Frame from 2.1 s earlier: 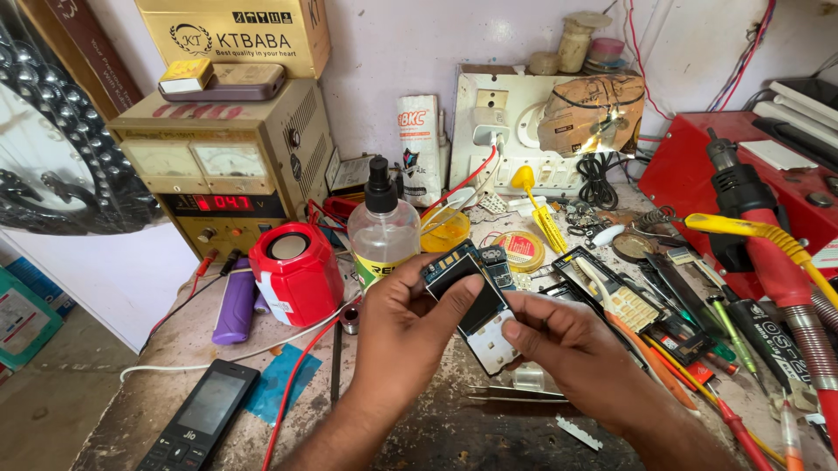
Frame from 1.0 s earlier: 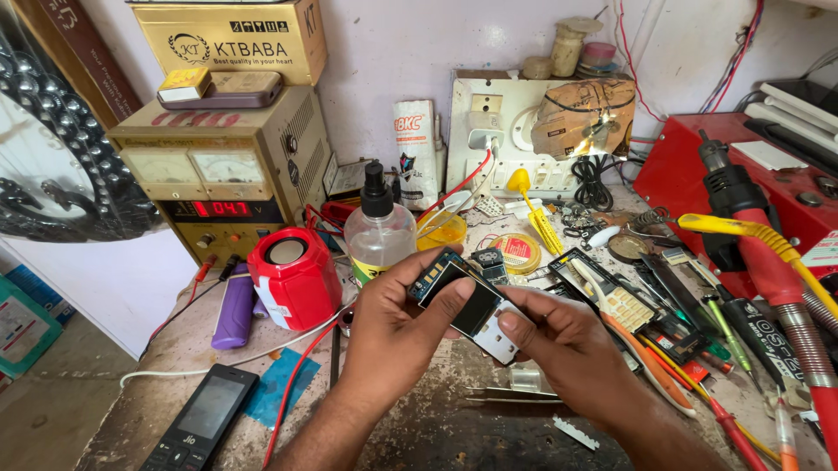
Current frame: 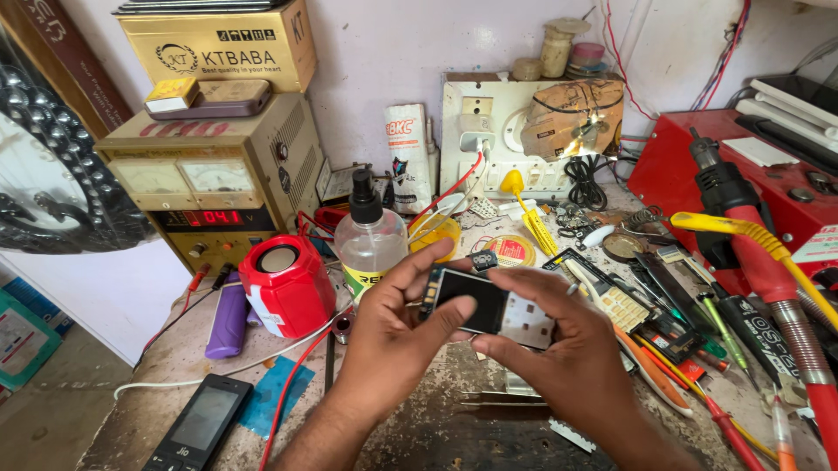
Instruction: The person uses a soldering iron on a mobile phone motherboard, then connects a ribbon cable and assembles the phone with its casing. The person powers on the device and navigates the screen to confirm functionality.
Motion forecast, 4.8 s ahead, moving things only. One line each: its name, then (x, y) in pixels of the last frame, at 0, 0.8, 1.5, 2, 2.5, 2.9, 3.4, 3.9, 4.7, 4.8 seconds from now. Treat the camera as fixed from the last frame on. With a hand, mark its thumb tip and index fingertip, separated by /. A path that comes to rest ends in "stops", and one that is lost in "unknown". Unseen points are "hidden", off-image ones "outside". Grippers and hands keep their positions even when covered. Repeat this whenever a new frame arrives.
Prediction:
opened Jio phone with white keypad membrane: (490, 309) (479, 301) (440, 325) (449, 350) (445, 340) (437, 336) (430, 310) (472, 283) (481, 282) (472, 285)
black phone battery: hidden hidden (582, 341) (599, 344) (449, 363) (441, 354) hidden hidden hidden hidden
left hand: (469, 310)/(453, 242) (432, 296)/(390, 285) (418, 287)/(440, 280) (419, 304)/(473, 290) (419, 298)/(460, 280) (415, 292)/(452, 273) (415, 272)/(434, 274) (471, 325)/(460, 273) (472, 318)/(455, 280) (479, 323)/(479, 295)
right hand: (482, 350)/(494, 278) (532, 340)/(525, 308) (596, 343)/(588, 312) (582, 356)/(561, 310) (465, 358)/(457, 312) (443, 352)/(443, 304) (426, 412)/(435, 279) (508, 315)/(487, 265) (503, 308)/(481, 270) (498, 317)/(474, 275)

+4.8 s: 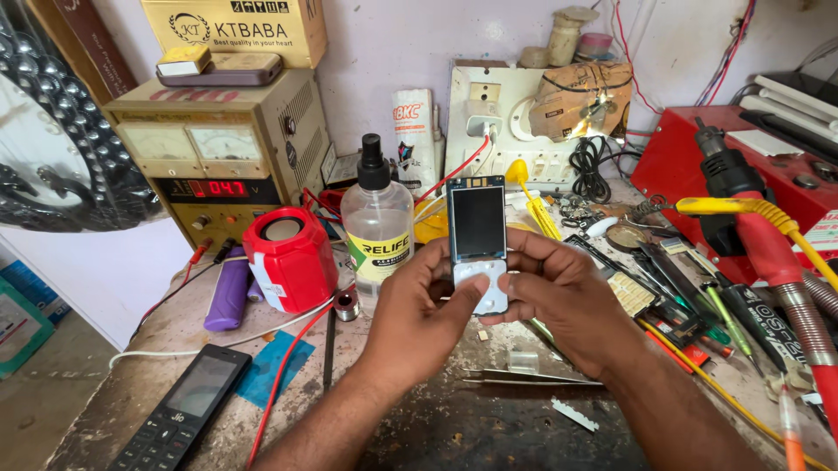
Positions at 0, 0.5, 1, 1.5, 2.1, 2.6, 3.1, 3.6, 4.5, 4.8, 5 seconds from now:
opened Jio phone with white keypad membrane: (478, 247) (474, 252) (511, 233) (505, 248) (509, 255) (506, 258) (506, 261) (505, 264) (507, 269) stops
left hand: (484, 283)/(485, 257) (478, 287)/(477, 266) (517, 270)/(518, 242) (509, 281)/(510, 258) (508, 286)/(511, 260) (509, 289)/(514, 260) (505, 283)/(510, 261) (496, 288)/(507, 264) (483, 256)/(507, 268) (483, 257)/(506, 268) (501, 279)/(510, 273)
right hand: (503, 280)/(480, 240) (499, 283)/(477, 239) (536, 257)/(514, 222) (528, 278)/(513, 232) (531, 284)/(513, 245) (529, 274)/(507, 250) (520, 285)/(505, 256) (517, 286)/(503, 254) (537, 264)/(505, 258) (536, 268)/(508, 267) (533, 268)/(511, 275)

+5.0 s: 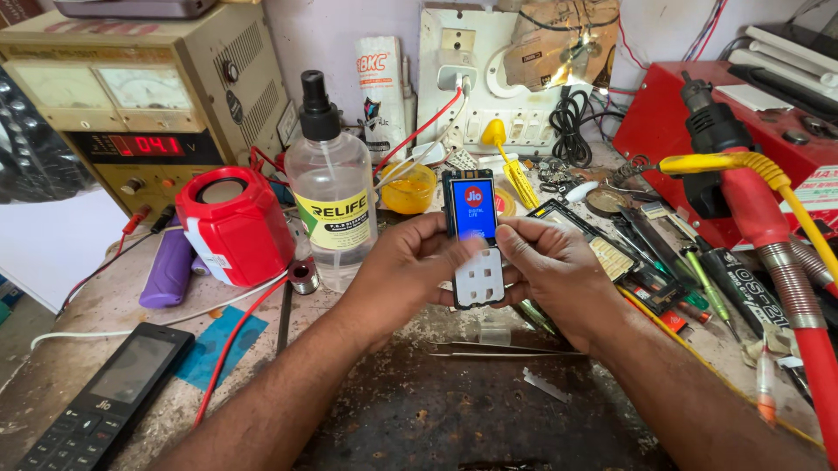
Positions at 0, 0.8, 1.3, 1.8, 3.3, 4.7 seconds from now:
opened Jio phone with white keypad membrane: (474, 239) (450, 213) (447, 206) (444, 202) (480, 217) (448, 208)
metal tweezers: (508, 351) (492, 350) (508, 319) hidden hidden (560, 335)
left hand: (465, 242)/(476, 237) (457, 244)/(456, 207) (456, 236)/(454, 196) (453, 230)/(449, 193) (483, 249)/(479, 202) (454, 239)/(449, 188)
right hand: (501, 230)/(478, 239) (486, 367)/(484, 319) (512, 338)/(492, 305) (483, 309)/(465, 284) (488, 299)/(476, 267) (499, 240)/(485, 215)

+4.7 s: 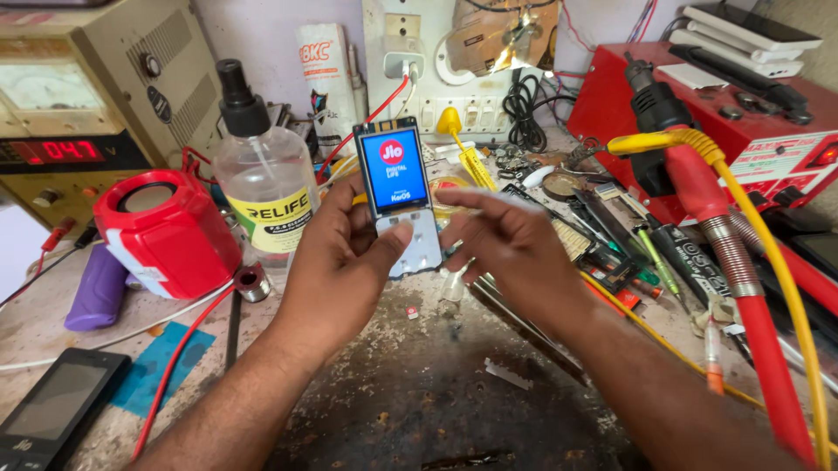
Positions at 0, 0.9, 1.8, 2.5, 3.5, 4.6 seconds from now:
opened Jio phone with white keypad membrane: (398, 199) (212, 89) (224, 93) (230, 104) (426, 203) (475, 191)
blue circuit board: hidden (422, 233) (412, 219) (417, 231) hidden (407, 281)
black Jio keypad phone: (50, 416) (50, 416) (50, 416) (50, 416) (50, 416) outside
left hand: (406, 231)/(397, 179) (206, 117)/(207, 45) (225, 129)/(217, 59) (232, 135)/(226, 76) (425, 235)/(407, 172) outside
right hand: (453, 228)/(439, 204) (459, 234)/(454, 221) (414, 250)/(429, 208) (427, 223)/(433, 217) (471, 212)/(446, 218) (480, 212)/(465, 211)

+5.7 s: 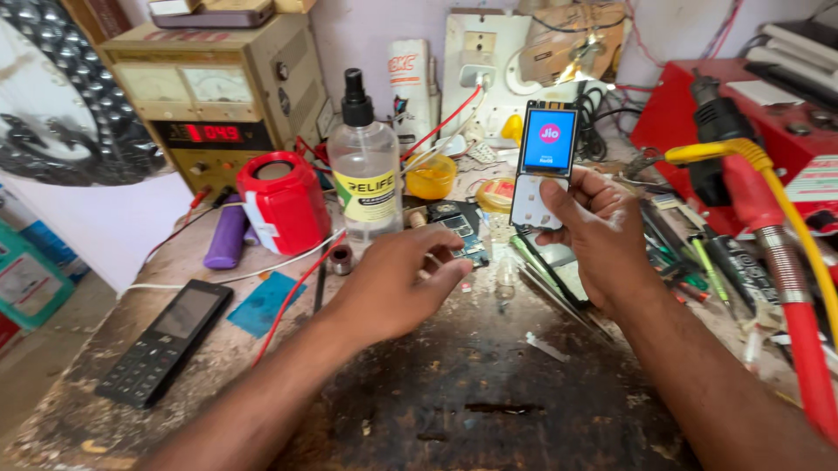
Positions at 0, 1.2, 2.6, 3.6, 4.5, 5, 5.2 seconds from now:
opened Jio phone with white keypad membrane: (545, 166) (482, 211) (456, 181) (412, 137) (417, 147) (416, 149) (402, 136)
left hand: (473, 265)/(463, 244) (490, 203)/(480, 186) (468, 169)/(450, 152) (427, 129)/(401, 114) (432, 143)/(405, 130) (430, 143)/(405, 126) (416, 129)/(379, 114)
right hand: (546, 184)/(539, 183) (512, 220)/(509, 211) (486, 287)/(485, 265) (477, 190)/(488, 203) (496, 189)/(516, 176) (495, 133)/(512, 144) (513, 114)/(529, 127)

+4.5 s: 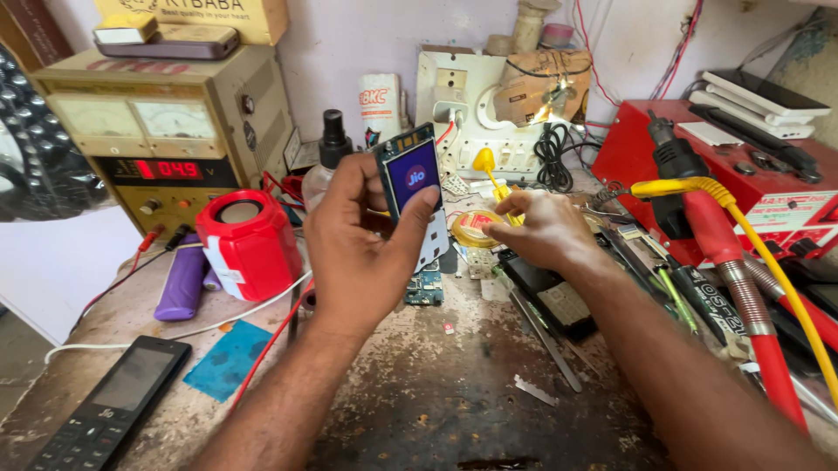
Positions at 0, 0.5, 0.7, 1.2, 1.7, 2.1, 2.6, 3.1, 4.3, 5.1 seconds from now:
opened Jio phone with white keypad membrane: (414, 199) (413, 201) (399, 189) (358, 166) (352, 162) (377, 182) (442, 234) (444, 249) stops
black phone front casing with pale keypad: (549, 296) (549, 296) (549, 296) (549, 296) (549, 296) (549, 296) (549, 296) (549, 296) (549, 296) (556, 270)
black phone casing with gold keypad: (580, 255) (580, 255) (580, 255) (580, 255) (580, 255) (580, 255) (580, 255) (588, 260) (601, 262) (595, 247)
left hand: (430, 194)/(401, 181) (428, 195)/(402, 177) (414, 180)/(374, 165) (375, 163)/(331, 159) (366, 155)/(326, 156) (392, 174)/(353, 161) (452, 224)/(436, 208) (455, 238)/(442, 221) stops
right hand: (482, 229)/(499, 214) (478, 172)/(492, 181) (495, 153)/(509, 165) (398, 212)/(403, 191) (405, 206)/(418, 193) (380, 234)/(379, 203) (562, 247)/(557, 221) (594, 288)/(595, 252) (604, 303)/(603, 297) (544, 326)/(547, 281)

